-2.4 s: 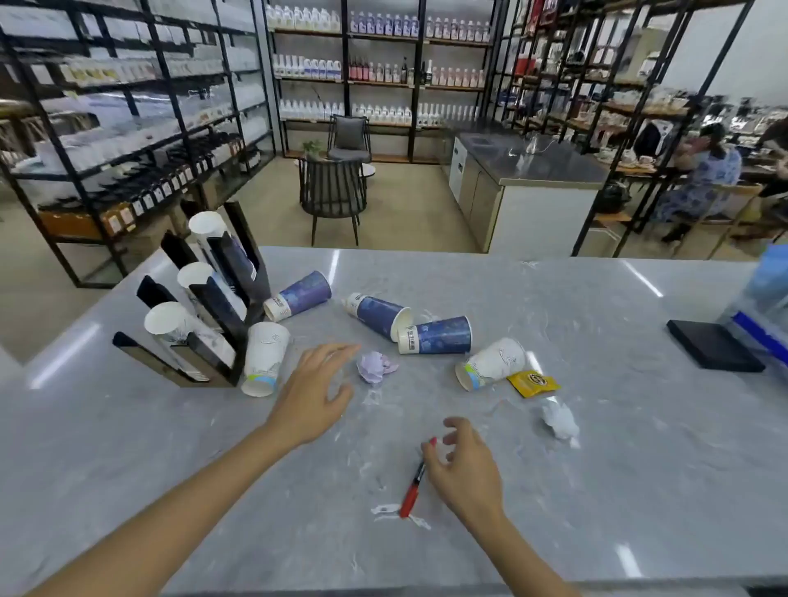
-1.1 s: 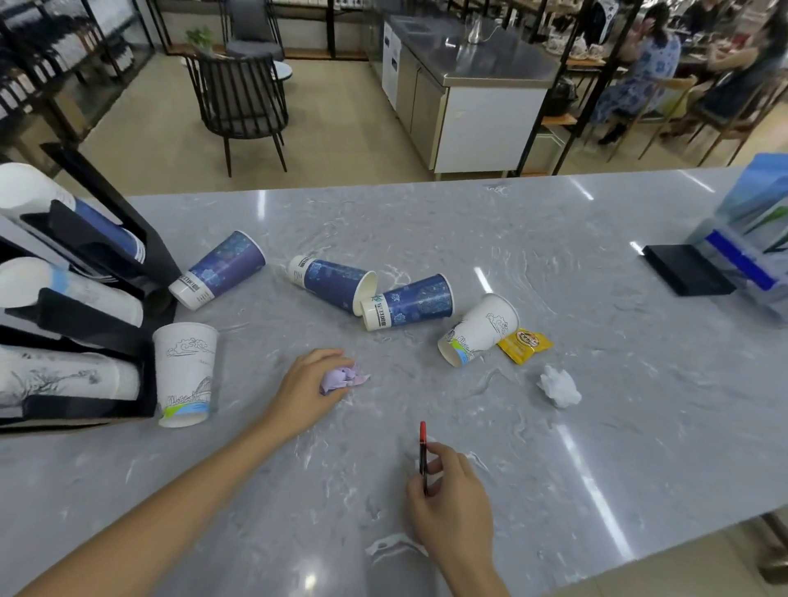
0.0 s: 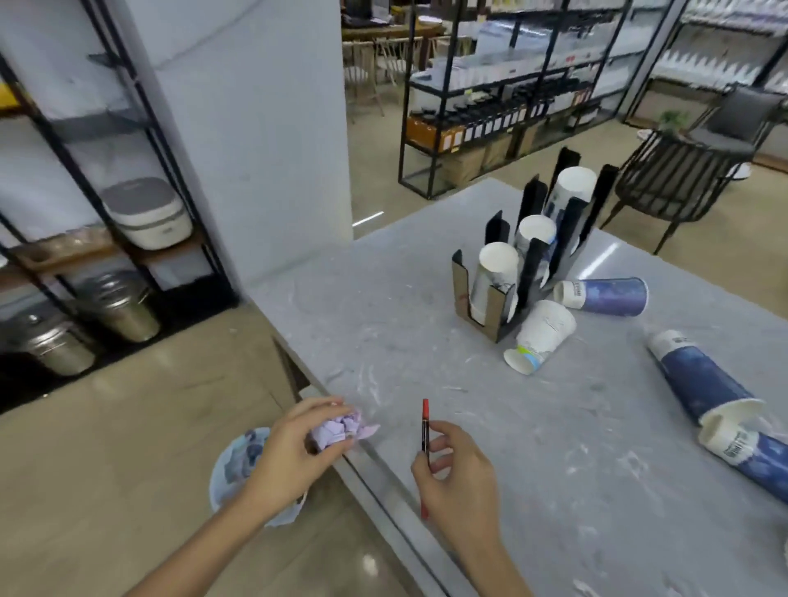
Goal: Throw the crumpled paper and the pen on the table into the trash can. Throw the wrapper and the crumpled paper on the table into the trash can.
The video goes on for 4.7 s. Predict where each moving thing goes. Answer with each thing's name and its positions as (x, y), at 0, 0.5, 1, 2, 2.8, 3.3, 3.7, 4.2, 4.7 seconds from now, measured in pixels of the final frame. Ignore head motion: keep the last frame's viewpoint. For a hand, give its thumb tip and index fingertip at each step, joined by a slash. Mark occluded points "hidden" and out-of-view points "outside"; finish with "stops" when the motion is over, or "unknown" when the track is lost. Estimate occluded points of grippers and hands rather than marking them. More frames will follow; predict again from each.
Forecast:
crumpled lilac paper: (340, 430) (143, 478) (159, 506) (248, 484) (250, 478) (250, 478) hidden hidden hidden
red and black pen: (425, 446) (243, 450) (215, 460) (256, 464) hidden hidden hidden hidden hidden
left hand: (350, 443)/(354, 417) (171, 481)/(168, 459) (160, 512)/(167, 495) (252, 488)/(246, 478) (226, 478)/(225, 460) (189, 480)/(192, 454) (204, 478)/(214, 440) (306, 505)/(321, 454) outside/(518, 546)
right hand: (419, 461)/(424, 429) (246, 474)/(250, 445) (216, 472)/(221, 461) (263, 470)/(263, 467) (247, 464)/(252, 451) (226, 454)/(240, 437) (237, 470)/(255, 437) (350, 520)/(376, 485) outside

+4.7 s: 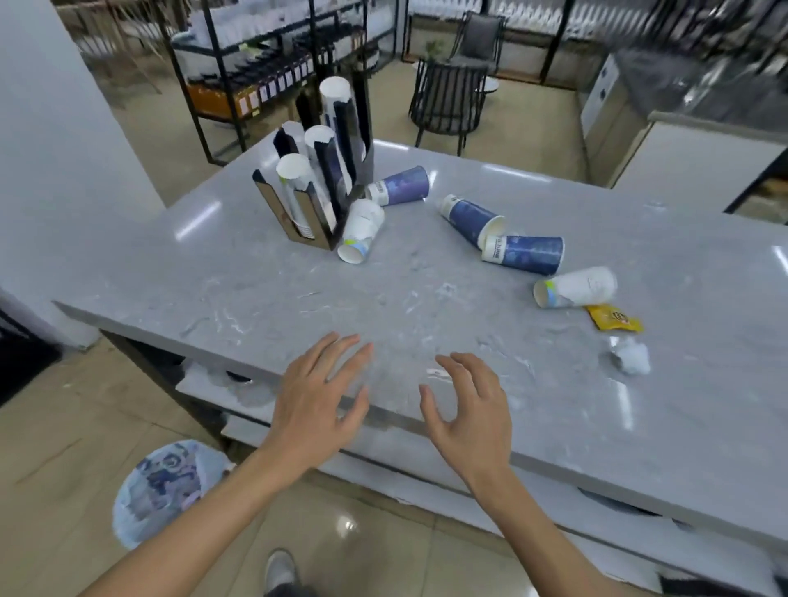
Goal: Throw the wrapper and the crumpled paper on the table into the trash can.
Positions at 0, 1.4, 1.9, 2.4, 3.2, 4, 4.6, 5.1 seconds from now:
yellow wrapper: (613, 319) (613, 319) (626, 322) (628, 322) (585, 307) (338, 398) (113, 522) (51, 513)
crumpled white paper: (630, 356) (630, 356) (643, 362) (654, 371) (634, 358) (425, 406) (234, 457) (154, 454)
left hand: (362, 387)/(366, 346) (597, 331)/(621, 310) (618, 329)/(628, 310) (615, 331)/(627, 317) (576, 315)/(591, 299) (333, 414)/(335, 390) (118, 546)/(111, 520) (61, 528)/(57, 517)
right hand: (427, 388)/(440, 360) (623, 357)/(650, 335) (633, 355)/(641, 338) (647, 361)/(648, 344) (622, 349)/(625, 337) (409, 411)/(405, 397) (205, 478)/(197, 466) (125, 464)/(116, 456)

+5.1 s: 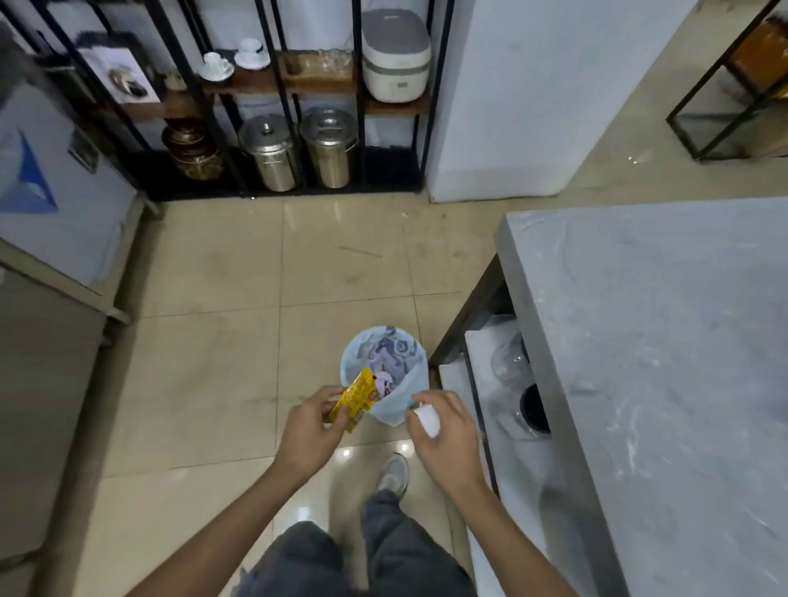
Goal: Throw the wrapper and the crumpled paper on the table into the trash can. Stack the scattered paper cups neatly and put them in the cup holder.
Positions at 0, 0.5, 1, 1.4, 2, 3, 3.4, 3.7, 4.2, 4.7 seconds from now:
yellow wrapper: (353, 398) (359, 360) (367, 360) (375, 351) (375, 351) hidden hidden hidden hidden hidden
crumpled white paper: (427, 420) (403, 384) (389, 378) (380, 389) (380, 389) hidden hidden hidden hidden hidden
left hand: (346, 408)/(351, 395) (356, 372)/(357, 368) (361, 372)/(363, 366) (360, 369)/(365, 360) (365, 359)/(372, 343) (509, 367)/(550, 344) (726, 498)/outside outside outside outside
right hand: (412, 418)/(414, 402) (393, 373)/(395, 366) (382, 367)/(384, 363) (381, 367)/(383, 361) (386, 360)/(399, 348) (558, 451)/(604, 447) outside outside outside outside

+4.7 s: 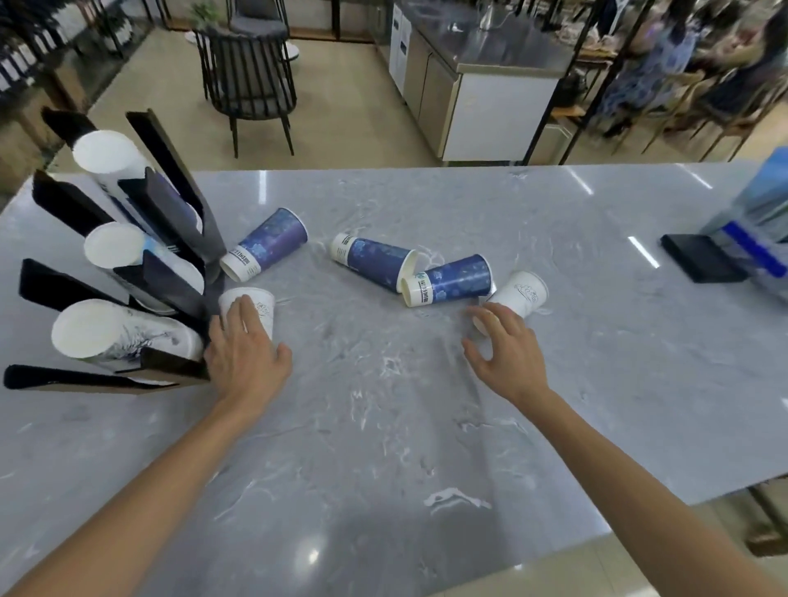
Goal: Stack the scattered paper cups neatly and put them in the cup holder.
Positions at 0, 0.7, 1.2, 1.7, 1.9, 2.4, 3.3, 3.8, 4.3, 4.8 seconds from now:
white paper cup: (250, 313) (357, 319) (413, 343) (429, 355) (424, 360) (417, 370) (329, 371) (282, 386) (267, 378) (275, 382)
white paper cup: (515, 299) (499, 313) (485, 315) (475, 344) (469, 349) (456, 361) (341, 352) (276, 371) (260, 363) (264, 369)
left hand: (280, 359)/(244, 311) (362, 361)/(344, 306) (404, 380)/(408, 322) (415, 389)/(429, 333) (410, 396)/(423, 339) (405, 407)/(415, 347) (354, 397)/(315, 332) (294, 413)/(251, 360) (271, 414)/(239, 375) (274, 396)/(217, 347)
right hand: (466, 345)/(474, 317) (525, 331)/(498, 294) (509, 336)/(485, 290) (475, 372)/(452, 312) (468, 377)/(444, 313) (448, 408)/(426, 316) (359, 372)/(343, 308) (298, 407)/(296, 357) (285, 401)/(287, 360) (325, 376)/(318, 330)

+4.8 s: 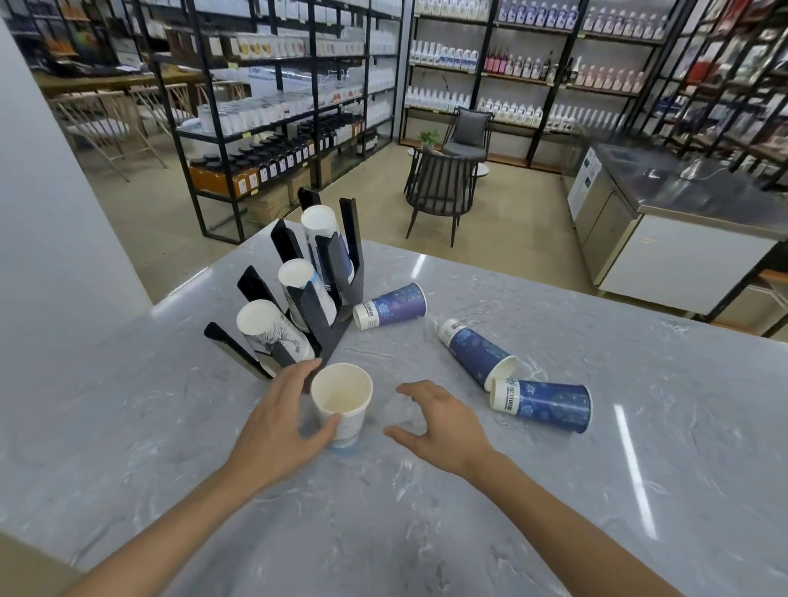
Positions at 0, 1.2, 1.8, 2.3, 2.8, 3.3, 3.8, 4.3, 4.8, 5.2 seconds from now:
blue paper cup: (390, 306) (390, 306) (390, 306) (390, 306) (390, 306) (390, 306) (407, 303) (403, 310) (439, 335) (467, 335)
blue paper cup: (475, 352) (483, 356) (477, 365) (497, 373) (512, 379) (488, 383) (472, 363) (471, 355) (487, 353) (494, 341)
blue paper cup: (542, 402) (543, 401) (540, 401) (549, 395) (552, 393) (527, 394) (513, 377) (511, 366) (518, 364) (506, 342)
left hand: (338, 418)/(319, 362) (457, 367)/(491, 328) (462, 364)/(503, 348) (492, 383)/(527, 352) (514, 395)/(537, 353) (472, 388)/(496, 356) (409, 324)/(413, 284) (397, 324)/(403, 294) (420, 344)/(451, 315) (455, 347)/(481, 310)
right hand: (384, 426)/(396, 386) (573, 439)/(594, 377) (567, 433)/(580, 386) (550, 425)/(573, 376) (523, 410)/(551, 353) (510, 411)/(523, 367) (494, 392)/(511, 355) (490, 383)/(507, 344) (497, 381)/(516, 339) (484, 368)/(516, 312)

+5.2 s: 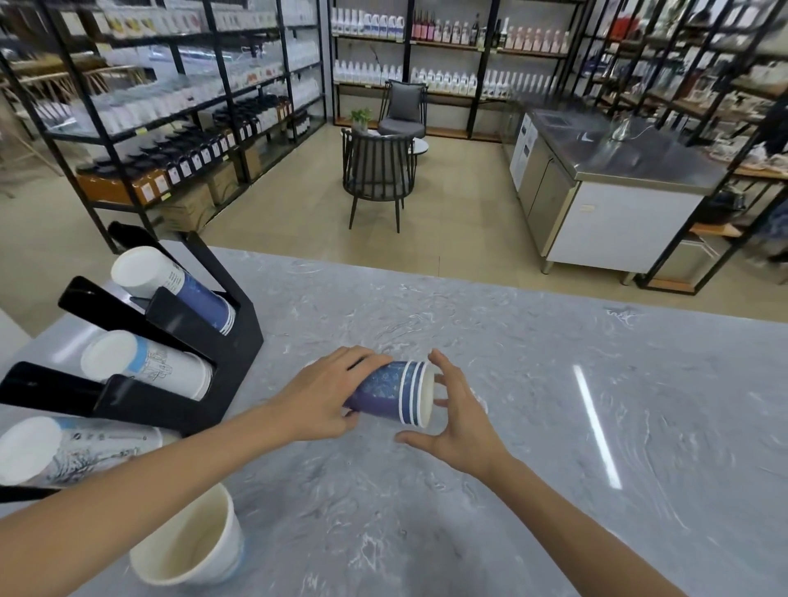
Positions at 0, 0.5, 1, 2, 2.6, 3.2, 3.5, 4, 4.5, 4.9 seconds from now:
white paper cup: (191, 539) (191, 539) (191, 539) (191, 539) (202, 536) (199, 520) (221, 491) (161, 445) (79, 341) (57, 309)
white paper cup: (182, 537) (182, 537) (182, 537) (182, 537) (196, 517) (191, 500) (212, 455) (118, 385) hidden hidden
blue paper cup: (377, 388) (375, 405) (367, 442) (355, 450) stops
blue paper cup: (410, 393) (387, 395) (370, 430) (364, 428) (364, 428) (364, 428) (364, 428) (364, 428) hidden hidden
blue paper cup: (424, 394) (404, 379) (370, 405) (363, 410) stops
left hand: (360, 410)/(389, 357) (379, 430)/(379, 365) (356, 456)/(357, 413) (190, 529)/(186, 435) outside/(160, 526) outside/(166, 501) (118, 565)/(92, 475) (73, 449)/(94, 407) (44, 373)/(21, 281) (49, 367)/(48, 282)
right hand: (395, 436)/(433, 351) (391, 426)/(400, 381) (380, 458)/(385, 407) (321, 589)/(349, 500) outside/(231, 511) (178, 595)/(227, 514) (191, 580)/(243, 488) (155, 530)/(203, 434) (23, 444)/(111, 336) outside/(36, 255)

